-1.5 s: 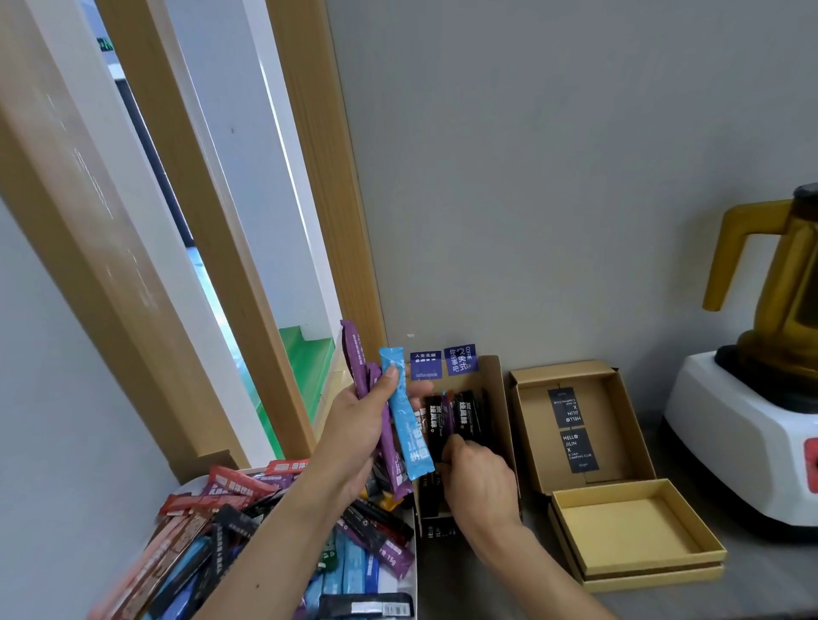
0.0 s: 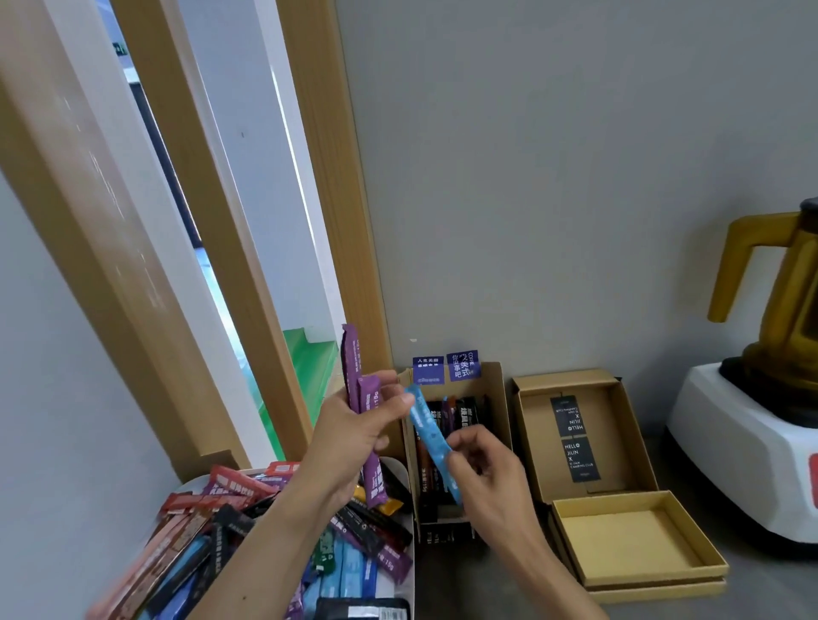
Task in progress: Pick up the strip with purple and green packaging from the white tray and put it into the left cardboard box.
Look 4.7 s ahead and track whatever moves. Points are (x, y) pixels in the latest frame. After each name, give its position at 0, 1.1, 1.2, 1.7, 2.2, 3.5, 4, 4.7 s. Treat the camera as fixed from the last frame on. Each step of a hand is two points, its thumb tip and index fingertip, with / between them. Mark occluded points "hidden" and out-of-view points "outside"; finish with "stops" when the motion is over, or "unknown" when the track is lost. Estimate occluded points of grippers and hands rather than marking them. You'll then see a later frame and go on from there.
light blue stick packet: (433, 440) (420, 446) (420, 445) (426, 451) (427, 446) (424, 455) (424, 455) hidden
purple stick packet: (372, 441) (365, 463) (370, 463) (375, 452) (378, 449) (463, 403) (433, 442) (425, 454)
purple stick packet: (353, 377) (338, 392) (340, 392) (346, 386) (349, 383) (405, 425) (375, 416) (406, 422)
left hand: (408, 397)/(400, 380) (368, 426)/(366, 392) (373, 424)/(370, 395) (382, 387)/(384, 398) (382, 381)/(383, 387) (429, 441)/(428, 452) (373, 395)/(389, 410) (413, 422)/(410, 406)
right hand: (447, 455)/(445, 446) (428, 471)/(432, 458) (421, 469)/(430, 461) (434, 450)/(440, 439) (432, 455)/(438, 442) (487, 375)/(500, 363) (431, 408)/(434, 391) (447, 409)/(444, 405)

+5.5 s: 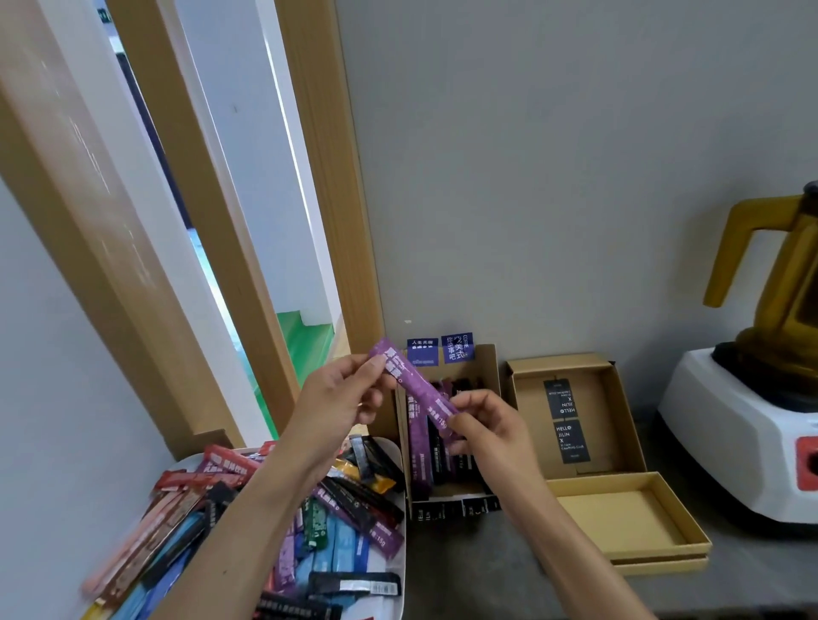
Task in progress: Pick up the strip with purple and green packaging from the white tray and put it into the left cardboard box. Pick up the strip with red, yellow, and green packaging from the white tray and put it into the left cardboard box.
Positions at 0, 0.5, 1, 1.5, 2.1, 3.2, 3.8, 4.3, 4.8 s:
purple stick packet: (419, 390) (441, 421) (440, 424) (443, 434) stops
red stick packet: hidden hidden hidden hidden hidden (238, 433) (202, 467) (204, 468) (209, 448)
yellow stick packet: hidden hidden outside outside outside outside outside (98, 606) (81, 579)
brown stick packet: (151, 546) (151, 546) (151, 546) (151, 546) hidden (126, 544) (75, 572) (110, 548) (92, 521)
left hand: (377, 361)/(392, 369) (389, 369)/(389, 353) (330, 420)/(330, 410) (271, 500)/(260, 493) (163, 544)/(160, 529) (163, 550)/(156, 524) (119, 526)/(114, 514) (127, 598)/(122, 546) (132, 536)/(106, 513)
right hand: (447, 417)/(448, 408) (439, 434)/(446, 419) (425, 450)/(432, 431) (354, 502)/(351, 491) (299, 563)/(301, 541) (247, 428)/(247, 459) (204, 488)/(219, 458) (204, 498)/(218, 473) (197, 466)/(202, 448)

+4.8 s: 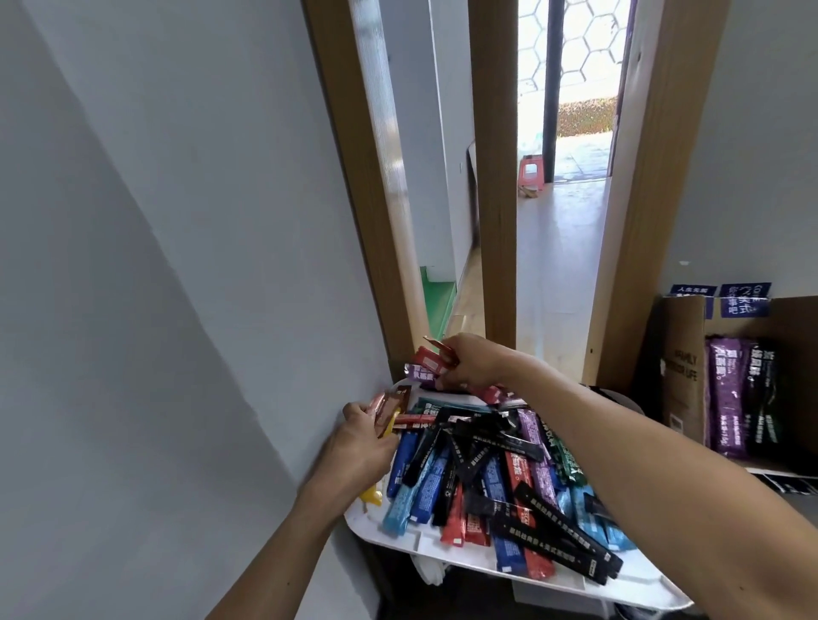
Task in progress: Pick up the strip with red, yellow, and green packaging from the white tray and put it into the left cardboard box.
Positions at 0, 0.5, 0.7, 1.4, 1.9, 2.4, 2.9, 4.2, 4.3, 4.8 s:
purple stick packet: (424, 375) (449, 366) (459, 363) (503, 348) (602, 363) (735, 399) outside hidden hidden hidden
dark red stick packet: hidden hidden hidden (492, 333) (591, 346) (722, 373) outside outside outside (794, 472)
coral red stick packet: hidden hidden hidden (514, 349) (619, 369) (757, 380) outside outside (774, 296) (757, 324)
red stick packet: (447, 369) (437, 400) (444, 393) (533, 315) (643, 340) (801, 361) outside outside (789, 310) (773, 342)
green stick packet: hidden hidden hidden (476, 362) (562, 380) (631, 405) (722, 400) (690, 349) (684, 356) (676, 363)
yellow stick packet: (381, 458) (388, 424) (391, 415) (450, 405) (516, 394) (645, 394) (740, 402) (717, 355) (711, 362) (696, 368)
brown stick packet: (387, 412) (374, 404) (380, 397) (436, 379) (498, 361) (614, 360) (702, 355) (672, 316) (666, 322) (656, 329)
left hand: (397, 433)/(371, 410) (398, 413)/(383, 401) (395, 414)/(377, 399) (405, 410)/(392, 399) (525, 392)/(521, 384) (685, 412)/(634, 383) (787, 423)/(725, 392) (747, 364)/(676, 339) (744, 372)/(669, 343) (719, 377)/(671, 355)
right hand: (438, 384)/(439, 369) (416, 425)/(423, 384) (425, 410)/(433, 378) (479, 334)/(485, 328) (574, 344)/(567, 336) (715, 363)/(701, 351) outside/(786, 342) (815, 313)/outside (786, 329)/(802, 300) (763, 352)/(783, 334)

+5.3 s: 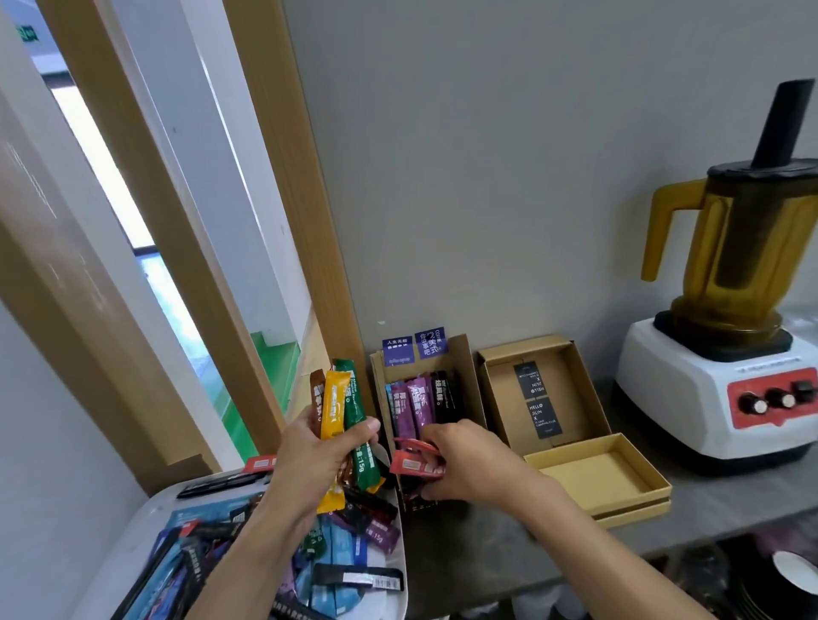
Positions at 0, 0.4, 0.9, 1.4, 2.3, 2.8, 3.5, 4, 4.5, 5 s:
purple stick packet: hidden hidden hidden (425, 405) (405, 430) (408, 397) (425, 431) (428, 438) stops
dark red stick packet: (422, 493) (444, 444) stops
coral red stick packet: (419, 449) (426, 367) (434, 376) (446, 405) (446, 369) (445, 338) (416, 366) (431, 378) (417, 399) (410, 398)
red stick packet: (417, 465) (431, 355) (449, 368) (472, 369) (463, 348) (462, 317) (420, 353) (450, 371) (465, 361) (466, 351)
green stick packet: (355, 424) (348, 423) (348, 423) (396, 438) (368, 476) (372, 445) (364, 435) (366, 430) (389, 446) (374, 453)
yellow stick packet: (332, 438) (326, 439) (325, 435) (376, 438) (353, 458) (356, 430) (340, 440) (342, 438) (365, 448) (354, 452)
brown stick packet: (317, 407) (309, 405) (310, 400) (367, 406) (348, 425) (350, 399) (326, 407) (328, 404) (354, 421) (342, 416)
left hand: (380, 428)/(361, 415) (371, 428)/(353, 415) (367, 422)/(348, 410) (432, 434)/(398, 404) (403, 470)/(389, 451) (405, 437)/(372, 397) (383, 423)/(360, 401) (388, 416)/(365, 397) (420, 441)/(391, 414) (405, 445)/(408, 441)
right hand: (422, 497)/(420, 456) (431, 380)/(442, 361) (420, 397)/(437, 382) (425, 370)/(417, 372) (405, 361)/(438, 357) (419, 340)/(441, 326) (429, 380)/(428, 369) (399, 368)/(429, 375) (422, 359)/(431, 352) (424, 353)/(424, 341)

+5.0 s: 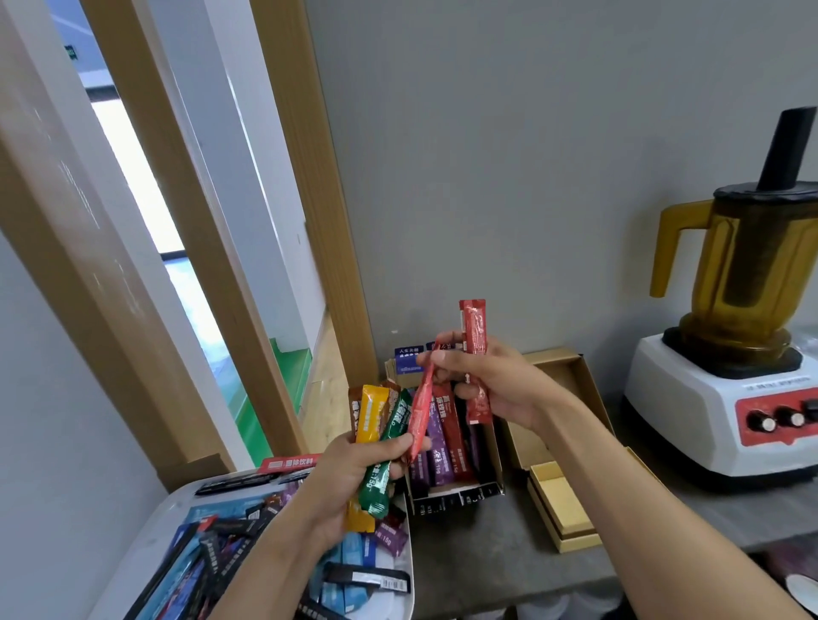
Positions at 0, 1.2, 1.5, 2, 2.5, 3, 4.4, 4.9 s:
coral red stick packet: (422, 404) (440, 449) stops
red stick packet: (476, 360) (425, 366) (442, 395) (444, 395) (438, 392) (410, 437) (428, 448) (428, 448)
green stick packet: (386, 455) (358, 444) (404, 438) (413, 451) (374, 467) (363, 454) (453, 441) (460, 439)
yellow stick packet: (367, 454) (334, 456) (382, 444) (391, 456) (350, 463) (337, 464) (372, 464) (391, 456)
brown stick packet: hidden hidden hidden hidden hidden (352, 482) (404, 459) (428, 434)
brown stick packet: (357, 419) (312, 429) (366, 423) (375, 427) (339, 433) (317, 436) (353, 431) (375, 427)
pale pink stick packet: hidden hidden hidden hidden hidden hidden (387, 399) (406, 386)
left hand: (415, 449)/(418, 445) (375, 436)/(363, 427) (437, 441)/(405, 417) (432, 444)/(425, 437) (399, 449)/(381, 434) (370, 440)/(365, 434) (411, 443)/(404, 434) (436, 427)/(422, 431)
right hand: (436, 361)/(435, 350) (412, 360)/(418, 379) (437, 352)/(413, 364) (440, 348)/(431, 358) (432, 342)/(434, 356) (419, 430)/(421, 416) (449, 388)/(440, 386) (439, 380)/(432, 382)

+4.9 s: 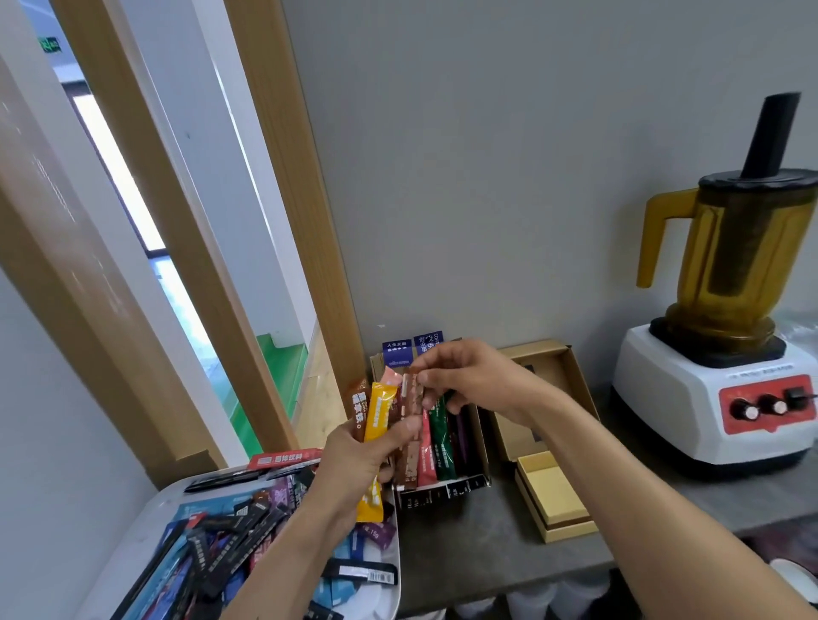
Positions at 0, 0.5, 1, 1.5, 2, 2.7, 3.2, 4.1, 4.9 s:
yellow stick packet: (374, 451) (375, 456) (359, 455) (360, 455) (391, 439) (407, 408) (432, 427) (413, 437) (431, 439)
brown stick packet: (410, 428) (420, 398) (455, 423) (461, 441) stops
brown stick packet: (359, 422) (357, 423) (342, 421) (344, 421) (370, 449) (340, 355) (383, 351) (366, 399) (388, 408)
pale pink stick packet: (390, 381) (386, 382) (364, 383) (364, 386) (381, 397) (345, 344) (387, 342) (349, 397) (363, 394)
left hand: (419, 421)/(406, 425) (417, 425)/(400, 423) (390, 414)/(385, 419) (391, 452)/(389, 422) (405, 435)/(405, 428) (361, 363)/(366, 354) (414, 375)/(402, 360) (362, 388)/(368, 367) (393, 394)/(384, 385)
right hand: (423, 375)/(416, 377) (430, 348)/(425, 354) (436, 383)/(426, 379) (397, 371)/(404, 372) (400, 373)/(405, 373) (448, 440)/(443, 424) (411, 406)/(415, 403) (417, 427)/(424, 419) (407, 344)/(410, 352)

